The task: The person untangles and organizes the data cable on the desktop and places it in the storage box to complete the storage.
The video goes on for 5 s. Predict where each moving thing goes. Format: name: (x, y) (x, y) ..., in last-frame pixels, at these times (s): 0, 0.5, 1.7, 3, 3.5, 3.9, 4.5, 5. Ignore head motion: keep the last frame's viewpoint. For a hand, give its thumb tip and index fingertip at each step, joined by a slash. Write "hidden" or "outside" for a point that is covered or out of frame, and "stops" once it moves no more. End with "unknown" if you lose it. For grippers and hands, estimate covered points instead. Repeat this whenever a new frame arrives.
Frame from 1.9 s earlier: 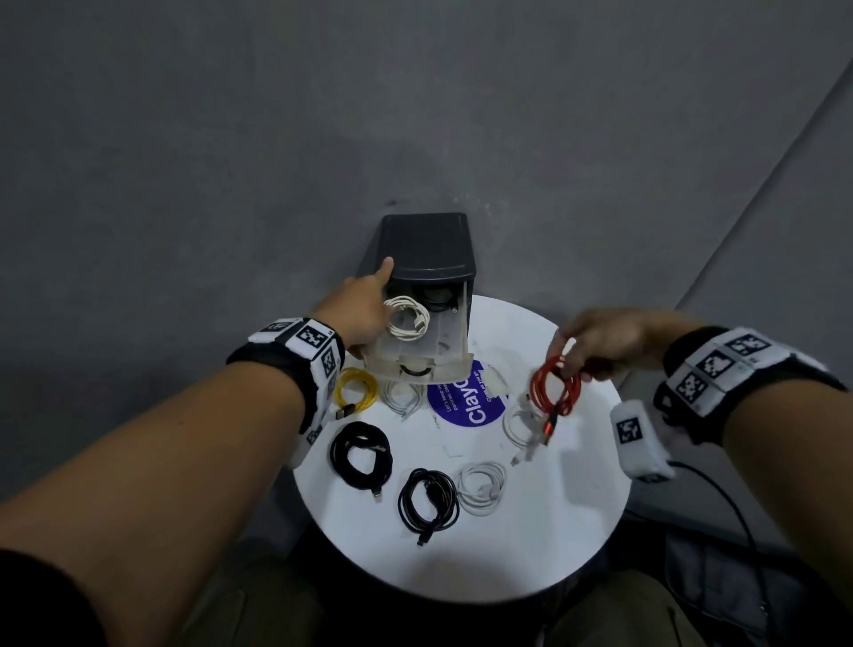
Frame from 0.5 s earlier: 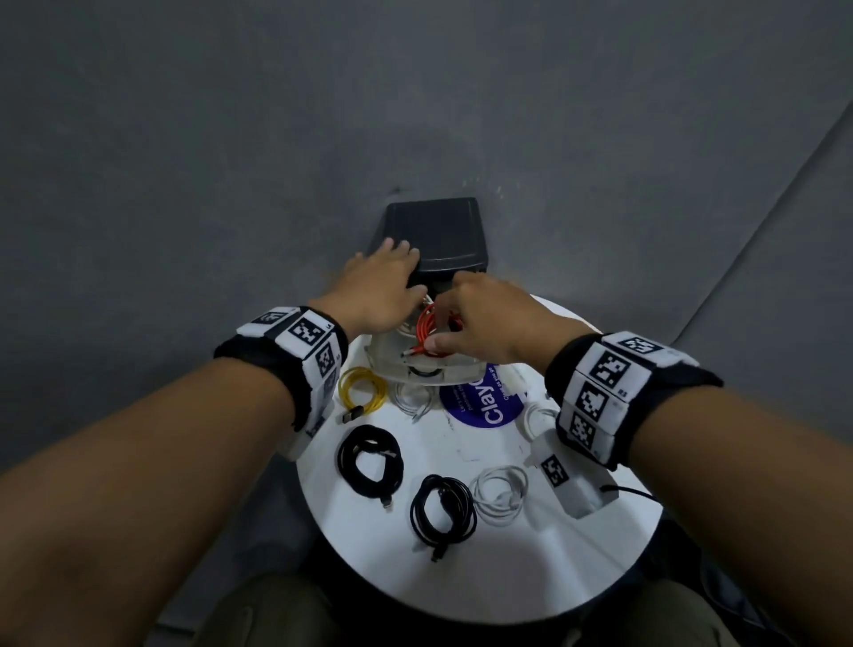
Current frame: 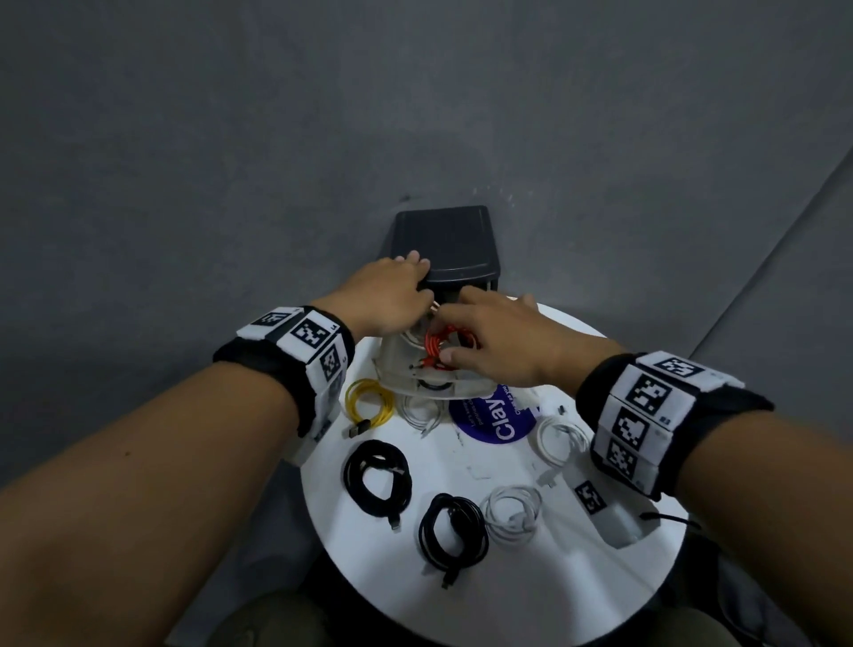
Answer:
red coiled cable: (441, 347) (448, 309) hidden hidden hidden hidden hidden hidden
white coiled cable: (558, 442) (558, 442) (558, 442) (558, 442) (558, 442) (558, 442) (567, 440) (461, 324)
clear plastic drawer: (435, 374) (442, 340) (447, 296) stops
clear plastic drawer: hidden hidden (447, 324) (452, 366) (452, 378) (446, 384) stops
left hand: (427, 288)/(425, 253) (425, 278)/(427, 255) (415, 293)/(422, 278) (437, 411)/(419, 417) (438, 413)/(432, 414) (416, 390)/(415, 404) (417, 321)/(424, 257) (412, 346)/(425, 263)
right hand: (438, 353)/(434, 329) (460, 346)/(436, 313) (474, 296)/(479, 268) (478, 292)/(480, 266) (490, 284)/(479, 266) (535, 319)/(517, 277) (579, 419)/(574, 418) (476, 316)/(482, 323)

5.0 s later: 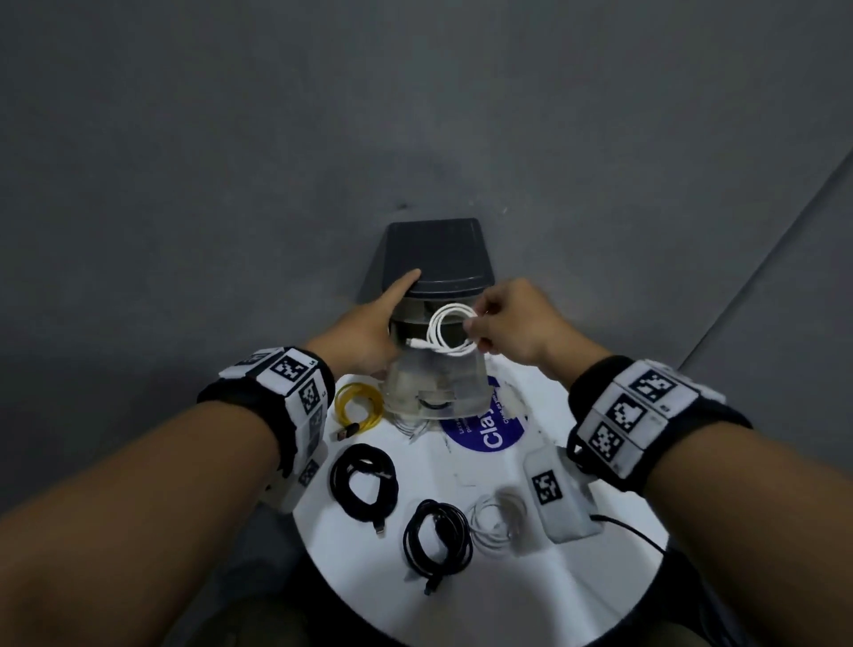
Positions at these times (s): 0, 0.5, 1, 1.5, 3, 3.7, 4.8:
white coiled cable: (452, 330) (427, 351) (432, 339) (435, 339) (450, 336) stops
white coiled cable: (411, 424) (411, 424) (411, 424) (411, 424) (426, 450) (433, 350) (454, 381)
left hand: (403, 351)/(419, 270) (388, 354)/(420, 266) (392, 356)/(419, 266) (388, 357)/(419, 268) (386, 360)/(421, 269) (387, 363)/(419, 268) (390, 368)/(423, 270)
right hand: (467, 323)/(473, 331) (465, 361)/(440, 370) (462, 370)/(454, 365) (465, 375)/(450, 374) (435, 456)/(447, 452) (446, 366)/(463, 370) (430, 517)/(428, 493)

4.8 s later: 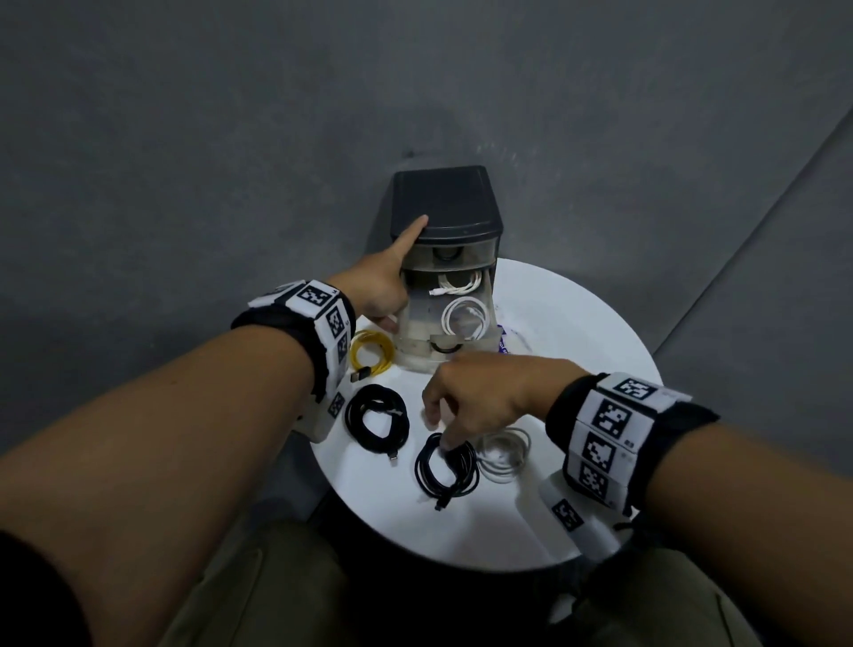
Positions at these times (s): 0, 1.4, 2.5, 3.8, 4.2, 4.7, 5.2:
black coiled cable: (446, 467) (430, 297) (422, 299) hidden hidden hidden hidden
clear plastic drawer: (448, 337) (448, 337) (448, 337) (448, 276) (449, 286) stops
clear plastic drawer: hidden hidden hidden (447, 300) (447, 300) (464, 309) (459, 315)
left hand: (401, 312)/(432, 214) (400, 307)/(428, 215) (405, 305)/(428, 213) (416, 236)/(429, 224) (417, 241)/(428, 231) (439, 334)/(428, 342) (431, 349)/(440, 343)
right hand: (441, 445)/(439, 426) (455, 281)/(455, 289) (434, 300)/(439, 300) (482, 265)/(470, 208) (489, 276)/(470, 222) (487, 265)/(472, 224) (482, 280)/(473, 223)

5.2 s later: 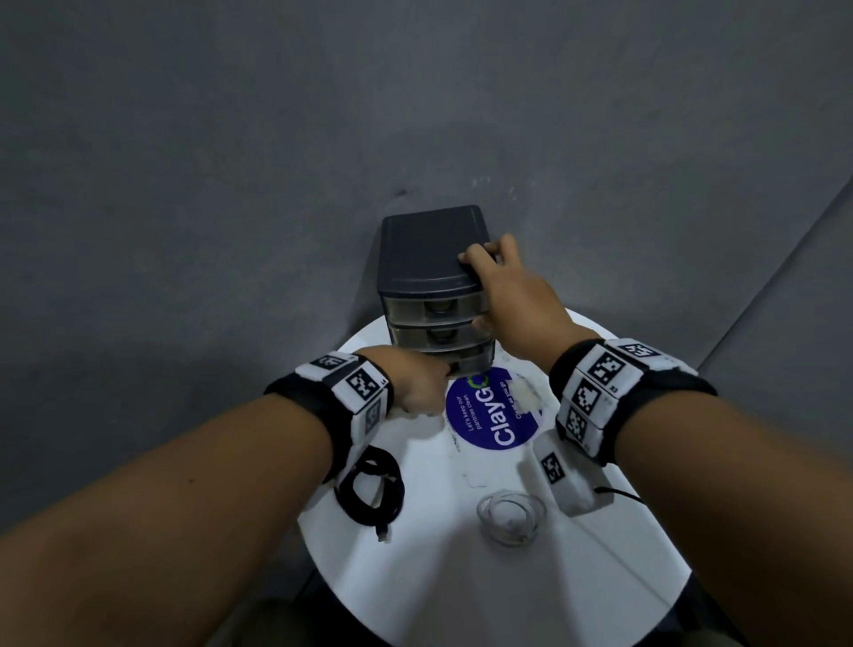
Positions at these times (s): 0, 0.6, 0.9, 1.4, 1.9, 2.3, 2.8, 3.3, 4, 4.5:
white coiled cable: (512, 516) (512, 516) (512, 516) (512, 516) (517, 526) (492, 488) (447, 378) (453, 370) (462, 359) (462, 359)
yellow coiled cable: (364, 410) (364, 410) (364, 410) (364, 410) (364, 410) (364, 410) (364, 410) (364, 410) (351, 408) (355, 387)
clear plastic drawer: (458, 362) (448, 416) (434, 421) stops
left hand: (427, 404)/(438, 394) (423, 461)/(432, 452) (442, 403)/(451, 417) (397, 319)/(419, 265) (410, 321)/(420, 274) (400, 307)/(420, 274) (396, 311)/(422, 272) (395, 311)/(423, 271) (385, 303)/(423, 263) (385, 303)/(423, 262)
right hand: (480, 325)/(468, 265) (465, 329)/(464, 265) (479, 324)/(466, 264) (471, 336)/(462, 261) (487, 567)/(508, 516) (489, 498)/(508, 484) (456, 372)/(457, 369) (460, 394)/(464, 393) (384, 413)/(368, 410) (383, 406)/(379, 404)

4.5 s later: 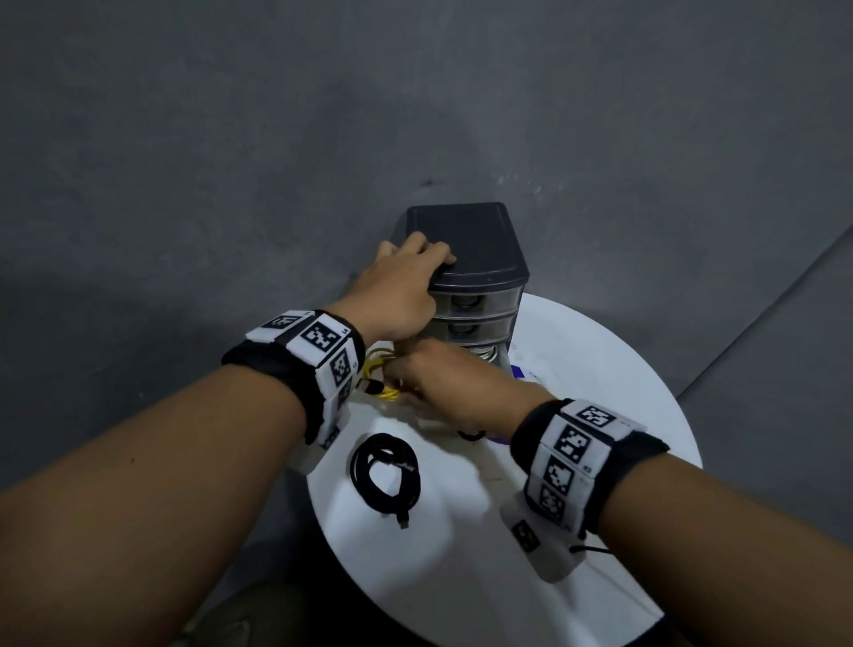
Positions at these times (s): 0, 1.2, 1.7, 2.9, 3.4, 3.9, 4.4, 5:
black braided coiled cable: (385, 474) (385, 474) (385, 474) (487, 365) (477, 387) (466, 384) (476, 386) (479, 357)
yellow coiled cable: (378, 375) (433, 358) (438, 362) stops
clear plastic drawer: (460, 419) (460, 419) (460, 419) (460, 419) (460, 419) (460, 419) (466, 420) (465, 380)
left hand: (412, 293)/(452, 254) (416, 298)/(452, 255) (415, 298)/(453, 256) (428, 372)/(432, 361) (437, 285)/(453, 263) (454, 306)/(468, 251) (449, 306)/(468, 250) (439, 303)/(468, 250)
right hand: (405, 395)/(401, 393) (459, 373)/(439, 367) (465, 386)/(445, 377) (503, 396)/(484, 382) (488, 405)/(490, 412) (464, 398)/(475, 393) (490, 417)/(484, 410) (491, 378)/(517, 332)

